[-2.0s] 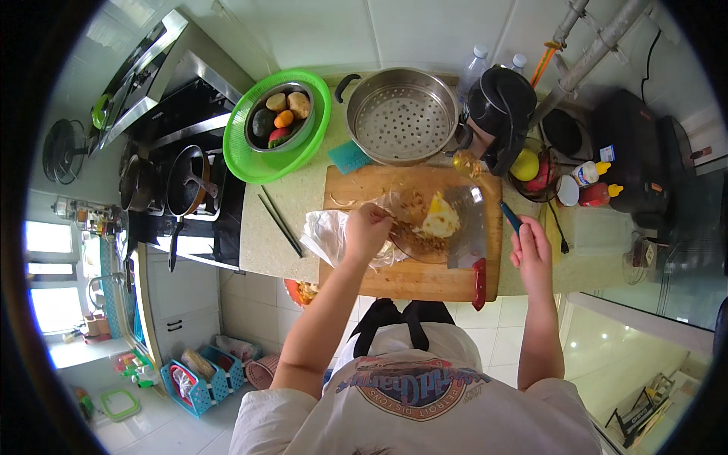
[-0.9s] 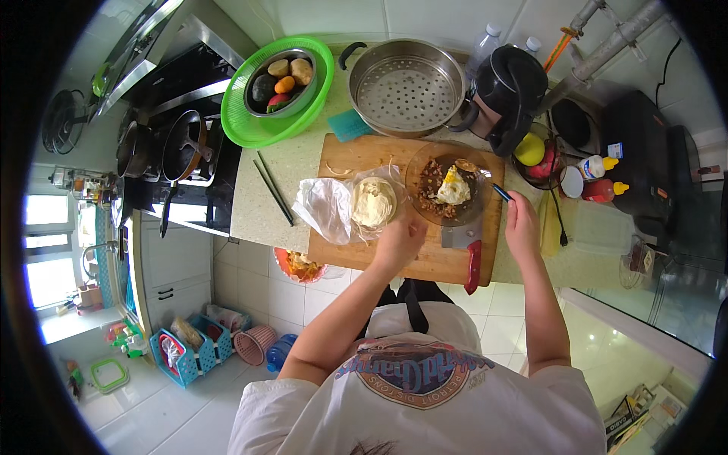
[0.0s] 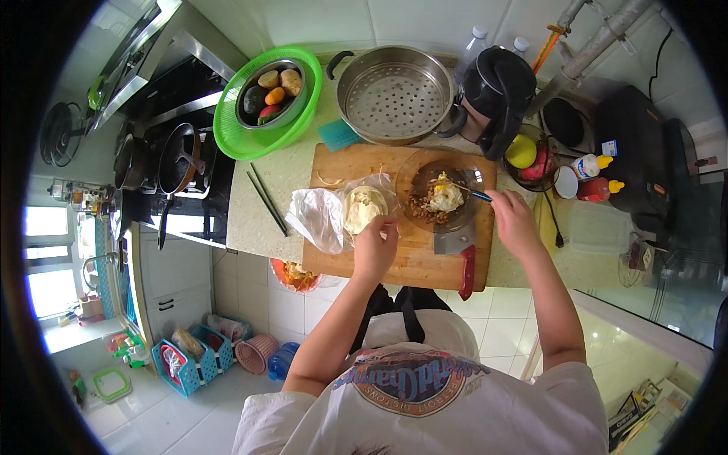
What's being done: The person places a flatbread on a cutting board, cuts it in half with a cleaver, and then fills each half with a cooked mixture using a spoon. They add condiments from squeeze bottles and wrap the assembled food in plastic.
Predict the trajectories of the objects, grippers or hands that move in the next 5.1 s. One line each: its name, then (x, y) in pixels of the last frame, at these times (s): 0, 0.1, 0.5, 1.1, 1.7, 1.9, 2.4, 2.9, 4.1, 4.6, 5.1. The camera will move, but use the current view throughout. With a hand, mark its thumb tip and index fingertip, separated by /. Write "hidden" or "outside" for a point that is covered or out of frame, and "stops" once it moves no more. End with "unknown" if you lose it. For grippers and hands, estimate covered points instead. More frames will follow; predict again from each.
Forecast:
gold spoon with blue handle: (466, 190) (470, 193) (480, 189) (447, 189) (458, 201) (457, 200) (459, 199) (455, 203) (469, 238) (434, 229) (444, 226)
fried egg: (445, 195) (446, 194) (450, 177) (451, 176) (450, 181) stops
left hand: (394, 227)/(393, 221) (390, 226)/(391, 221) (390, 226)/(390, 221) (389, 188)/(379, 172) (343, 209)/(334, 189) (325, 200)/(323, 189) (322, 207)/(326, 197) (352, 209)/(357, 197) (410, 238)/(407, 226) (420, 225)/(416, 211) (371, 220)/(357, 195)
right hand: (495, 207)/(490, 194) (499, 212)/(495, 197) (506, 208)/(505, 196) (470, 205)/(466, 192) (485, 209)/(482, 219) (485, 206)/(483, 214) (480, 200)/(477, 203) (479, 202)/(476, 204) (479, 252)/(480, 243) (446, 239)/(446, 235) (456, 240)/(453, 234)

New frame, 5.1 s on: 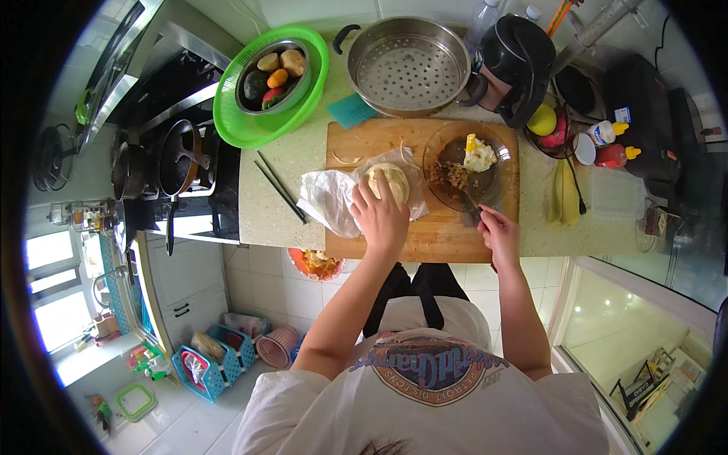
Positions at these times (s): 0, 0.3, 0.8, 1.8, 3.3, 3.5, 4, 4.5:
gold spoon with blue handle: (470, 198) (464, 196) (395, 201) (468, 174) (484, 170) (480, 175) (467, 201) (464, 191)
left hand: (396, 198)/(380, 172) (373, 195)/(362, 175) (341, 196)/(345, 181) stops
right hand: (483, 212)/(479, 206) (479, 212)/(475, 203) (409, 218)/(406, 201) (477, 192)/(476, 181) (496, 187)/(492, 175) (494, 190)/(491, 178) (480, 210)/(476, 205) (481, 205)/(474, 195)

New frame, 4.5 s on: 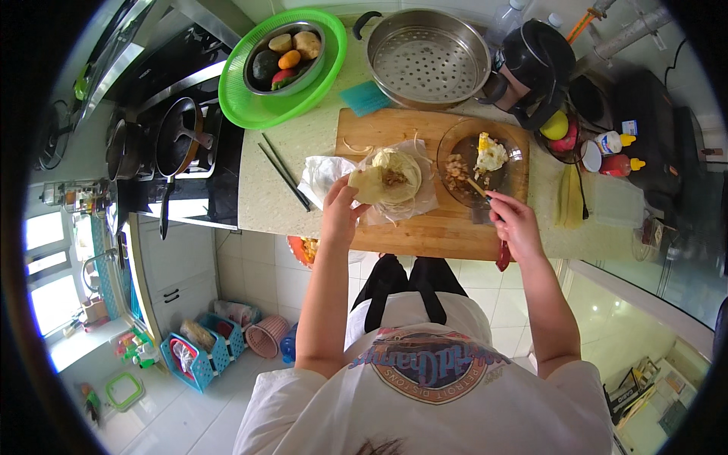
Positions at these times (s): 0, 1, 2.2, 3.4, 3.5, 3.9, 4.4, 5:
gold spoon with blue handle: (477, 188) (419, 180) (482, 192) (515, 198) (516, 200) (483, 184) (494, 184) (471, 198)
right hand: (493, 203)/(486, 193) (433, 199)/(431, 184) (497, 203)/(491, 197) (517, 216)/(518, 204) (518, 217)/(519, 205) (490, 204)/(489, 191) (501, 201)/(500, 189) (478, 209)/(476, 201)

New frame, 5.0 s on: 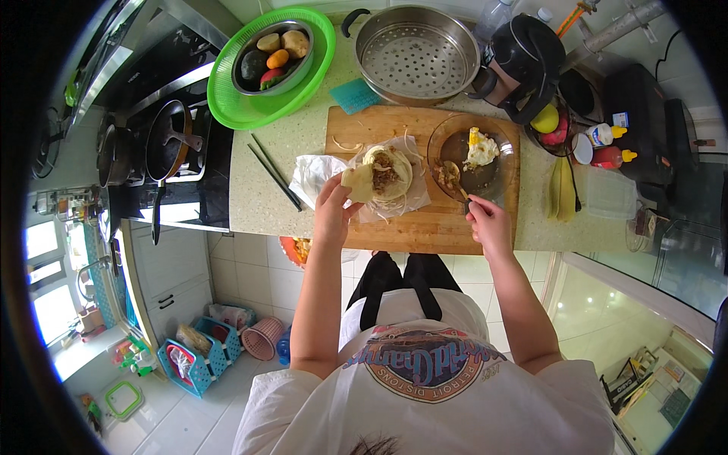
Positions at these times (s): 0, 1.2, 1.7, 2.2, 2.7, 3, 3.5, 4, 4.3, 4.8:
gold spoon with blue handle: (463, 193) (412, 176) (464, 167) (484, 178) (485, 173) (489, 190) (464, 191) (460, 187) (415, 191) (413, 193)
right hand: (470, 204)/(468, 196) (424, 201)/(421, 180) (472, 189)/(471, 174) (502, 194)/(494, 180) (499, 190)/(494, 179) (502, 203)/(498, 193) (471, 201)/(469, 195) (472, 198)/(467, 189) (429, 209)/(426, 194) (426, 214)/(424, 199)

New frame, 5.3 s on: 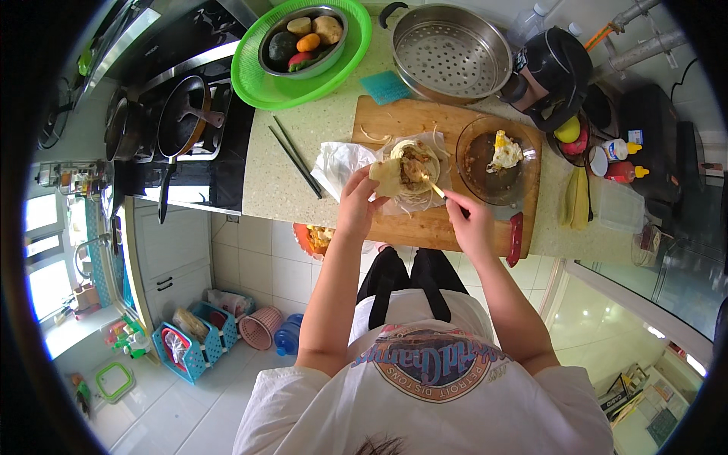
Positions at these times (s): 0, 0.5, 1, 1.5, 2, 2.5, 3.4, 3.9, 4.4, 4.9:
gold spoon with blue handle: (437, 190) (441, 183) (500, 163) (484, 191) (443, 180) (479, 180) (522, 170) (506, 164) (450, 185) (446, 176)
fried egg: (506, 151) (506, 151) (506, 151) (506, 151) (506, 151) (506, 151) (501, 152) (486, 143) (423, 165) (418, 166)
left hand: (373, 180)/(379, 165) (377, 182)/(382, 165) (377, 181)/(382, 165) (376, 182)/(381, 166) (376, 182)/(380, 165) (390, 181)/(379, 157) (496, 226)/(508, 209) (436, 204)/(432, 181) (379, 180)/(369, 171) (378, 180)/(369, 170)
right hand: (448, 201)/(445, 192) (450, 194)/(448, 185) (507, 178)/(505, 168) (495, 203)/(489, 196) (457, 204)/(455, 186) (490, 202)/(490, 187) (536, 178)/(529, 176) (520, 175)/(513, 168) (466, 195)/(461, 190) (459, 198)/(457, 184)

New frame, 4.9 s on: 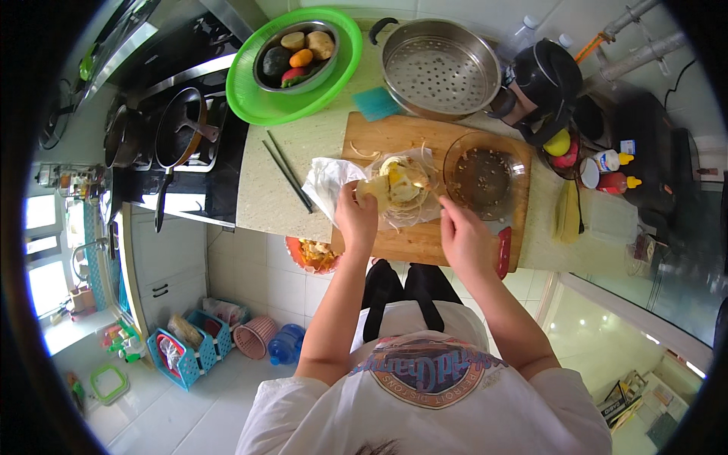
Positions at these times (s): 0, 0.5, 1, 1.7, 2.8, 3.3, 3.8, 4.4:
brown glass plate: (485, 176) (485, 176) (479, 175) (480, 175) (414, 127) (418, 133) (417, 139) (420, 150)
gold spoon with blue handle: (432, 192) (470, 188) (488, 185) (504, 160) (440, 161) (463, 148) (435, 170) (436, 187)
left hand: (367, 195)/(358, 186) (397, 193)/(380, 176) (453, 200)/(442, 192) (449, 186)/(438, 172) (366, 149)/(365, 112) (372, 150)/(372, 113) (369, 149)/(368, 115) (368, 154)/(370, 126)
right hand: (444, 214)/(443, 201) (482, 210)/(483, 196) (507, 199)/(500, 186) (518, 181)/(511, 167) (471, 177)/(457, 159) (479, 178)/(475, 158) (450, 200)/(445, 181) (447, 217)/(447, 199)

